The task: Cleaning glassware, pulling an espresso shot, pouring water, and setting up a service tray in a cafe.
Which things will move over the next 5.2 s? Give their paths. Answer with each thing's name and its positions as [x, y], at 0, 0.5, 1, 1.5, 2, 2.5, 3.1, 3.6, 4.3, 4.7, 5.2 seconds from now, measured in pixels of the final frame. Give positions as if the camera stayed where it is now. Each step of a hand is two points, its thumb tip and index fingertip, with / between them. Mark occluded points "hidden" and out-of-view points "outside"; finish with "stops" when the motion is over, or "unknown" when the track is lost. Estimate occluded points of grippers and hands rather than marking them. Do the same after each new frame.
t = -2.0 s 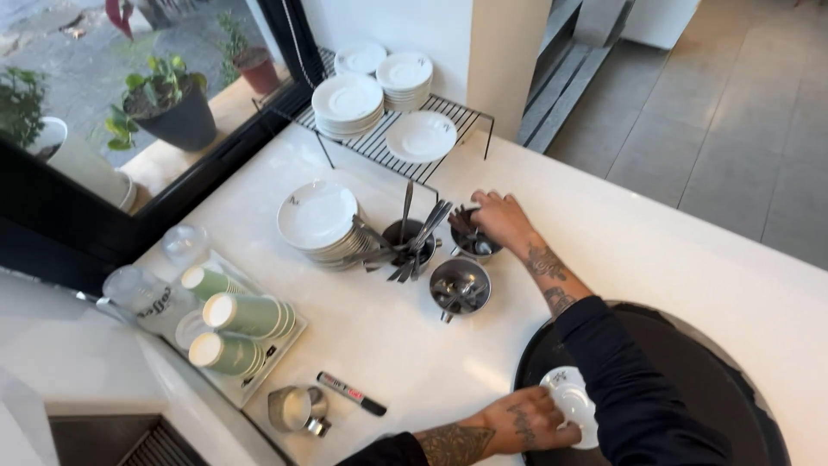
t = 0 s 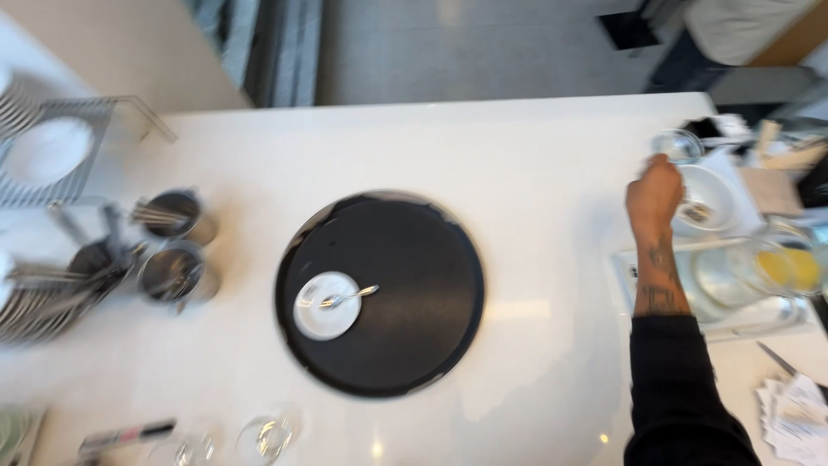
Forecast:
small drinking glass: [265, 438] [265, 438] [254, 453] [306, 457] outside outside outside outside outside outside outside
glass water pitcher: [744, 272] [744, 272] [738, 293] [721, 283] [633, 331] [574, 417] [594, 429] [604, 431] [613, 435] [617, 442] [596, 415]
right hand: [623, 185]/[626, 178] [310, 386]/[313, 355] [750, 346]/[809, 355] [788, 309]/[775, 325] [713, 376]/[710, 369] outside/[619, 448] outside outside outside outside [653, 451]/[649, 427]

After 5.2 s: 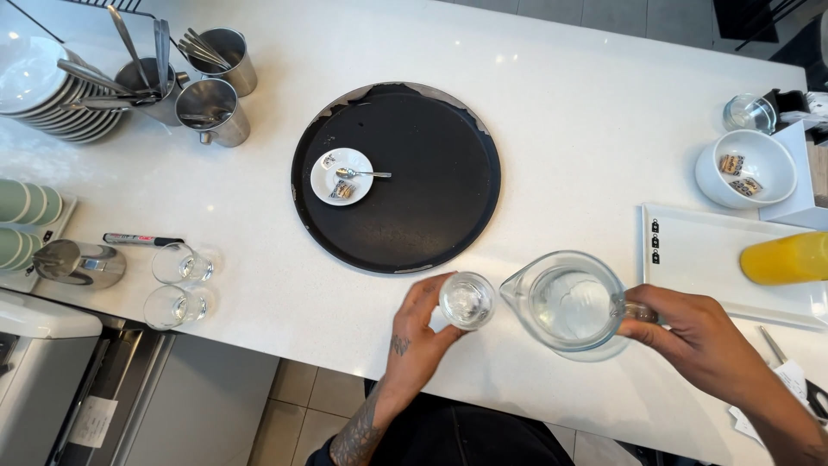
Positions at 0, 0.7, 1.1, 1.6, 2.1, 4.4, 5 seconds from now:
small drinking glass: [466, 300] [405, 239] [406, 231] stops
glass water pitcher: [569, 304] [726, 240] [757, 242] [751, 246] stops
left hand: [471, 325]/[457, 275] [419, 258]/[400, 226] [418, 252]/[400, 221] [422, 250]/[392, 215] [343, 306]/[343, 287] outside outside
right hand: [612, 328]/[616, 316] [776, 270]/[774, 271] [801, 266]/[794, 284] [787, 278]/[784, 281] [618, 271]/[611, 250] unknown

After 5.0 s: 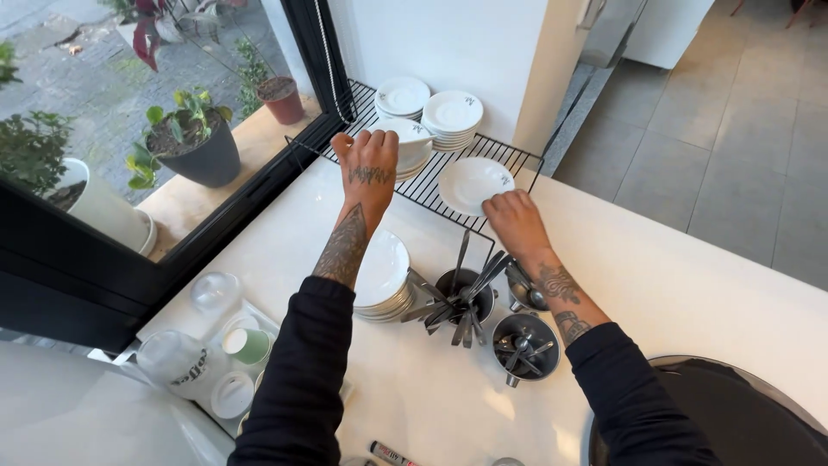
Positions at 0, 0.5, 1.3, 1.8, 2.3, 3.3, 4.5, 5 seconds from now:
white saucer with logo: [399, 140] [688, 230] outside outside outside stops
white saucer with logo: [475, 185] [744, 358] outside outside stops
left hand: [387, 148]/[391, 149] [653, 298]/[644, 309] outside outside outside outside outside outside
right hand: [498, 213]/[489, 201] [800, 405]/[807, 392] outside outside outside outside outside outside

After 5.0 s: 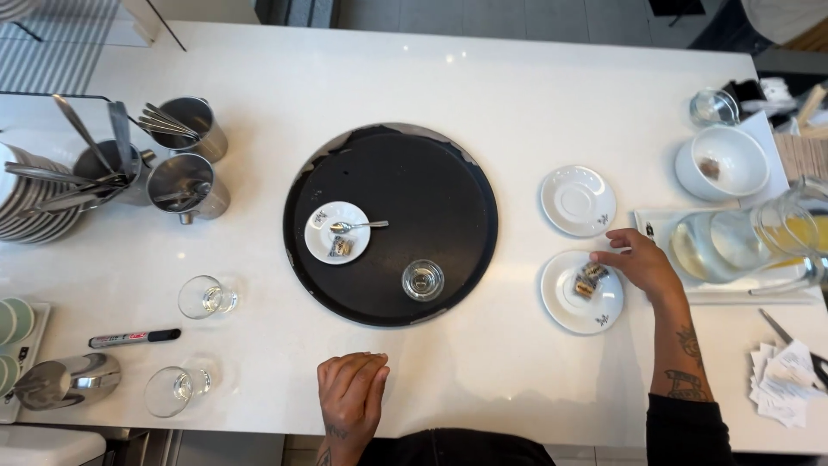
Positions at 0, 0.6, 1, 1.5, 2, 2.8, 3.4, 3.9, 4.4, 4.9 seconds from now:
wrapped biscuit: [594, 272] [596, 212] [585, 210] stops
metal teaspoon: hidden hidden hidden hidden hidden [328, 133] [561, 338] [567, 312] [573, 316] [566, 333]
metal teaspoon: hidden hidden hidden hidden hidden [324, 127] [604, 344] [608, 189] [615, 212] hidden
left hand: [388, 364]/[384, 359] [381, 366]/[378, 362] [290, 326]/[283, 318] [183, 131]/[188, 127] [184, 120]/[185, 126] [315, 183]/[319, 174] [559, 351]/[568, 362] [571, 322]/[563, 328] [572, 321]/[558, 329] outside
right hand: [592, 248]/[613, 233] [607, 210]/[607, 209] [613, 225]/[618, 221] [556, 321]/[562, 316] [561, 351]/[567, 344] [492, 323]/[490, 310] [573, 339]/[564, 341] [612, 191]/[610, 189] [615, 208]/[620, 196] outside

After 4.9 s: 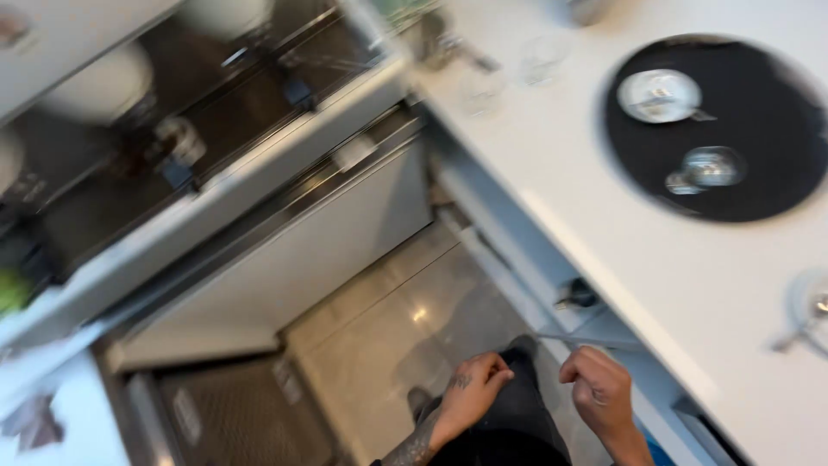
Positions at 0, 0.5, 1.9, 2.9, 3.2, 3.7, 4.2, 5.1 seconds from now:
cardboard box of biscuits: hidden [394, 232] [461, 204] [413, 332] [439, 380] [573, 421] [662, 422] outside
handful of wrapped biscuits: hidden hidden hidden hidden hidden hidden [620, 401] outside
left hand: [512, 373]/[502, 372] [392, 435]/[387, 437] [433, 316]/[431, 318] [358, 353]/[342, 326] [370, 395]/[363, 353] outside [561, 457]/[558, 457] outside
right hand: [587, 376]/[571, 373] [436, 415]/[423, 415] [475, 230]/[479, 223] [390, 457]/[384, 406] outside/[439, 445] outside/[546, 439] [597, 446]/[614, 375] outside

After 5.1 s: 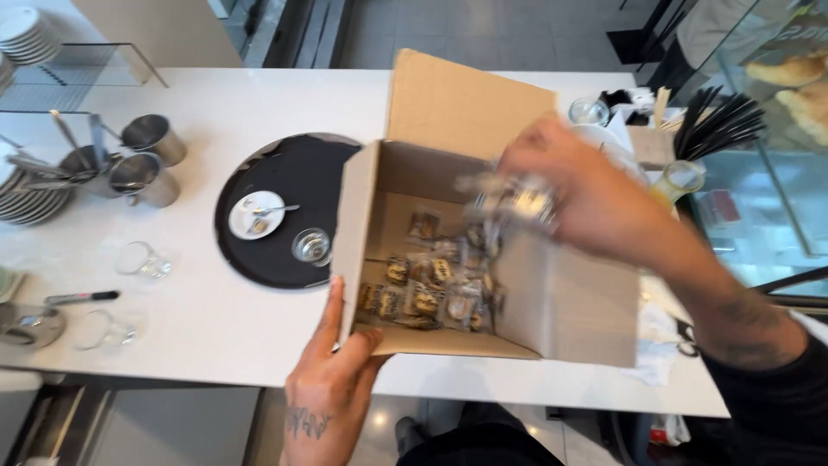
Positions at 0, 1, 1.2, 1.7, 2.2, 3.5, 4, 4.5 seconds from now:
cardboard box of biscuits: [446, 252] [424, 261] [429, 246] [464, 233] [474, 219] [385, 187] [410, 183] [428, 172]
handful of wrapped biscuits: [515, 199] [579, 150] [582, 143] [582, 143] [582, 143] [582, 143] [582, 143] hidden
handful of wrapped biscuits: hidden hidden hidden hidden [464, 246] [610, 113] [589, 158] [594, 129]
left hand: [389, 356]/[378, 344] [366, 345]/[324, 306] [387, 328]/[371, 304] [418, 327]/[413, 317] [428, 312]/[422, 301] [382, 270]/[368, 260] [401, 261]/[387, 253] [418, 247]/[405, 239]
right hand: [507, 224]/[503, 192] [582, 152]/[569, 133] [568, 117]/[562, 111] [499, 289]/[429, 271] [483, 268]/[469, 267] [600, 111]/[596, 107] [580, 166]/[583, 155] [565, 93]/[563, 85]

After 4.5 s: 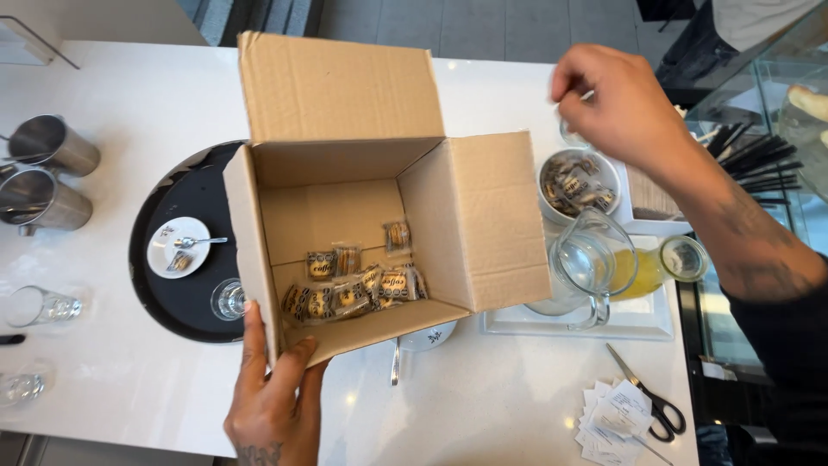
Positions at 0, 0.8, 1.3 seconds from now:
cardboard box of biscuits: [352, 243] [410, 286] [411, 231]
handful of wrapped biscuits: [356, 285] [369, 353] [424, 277]
left hand: [329, 352]/[313, 342] [319, 406]/[312, 394] [343, 358]/[333, 345]
right hand: [546, 130]/[545, 116] [405, 345]/[373, 354] [448, 271]/[426, 279]

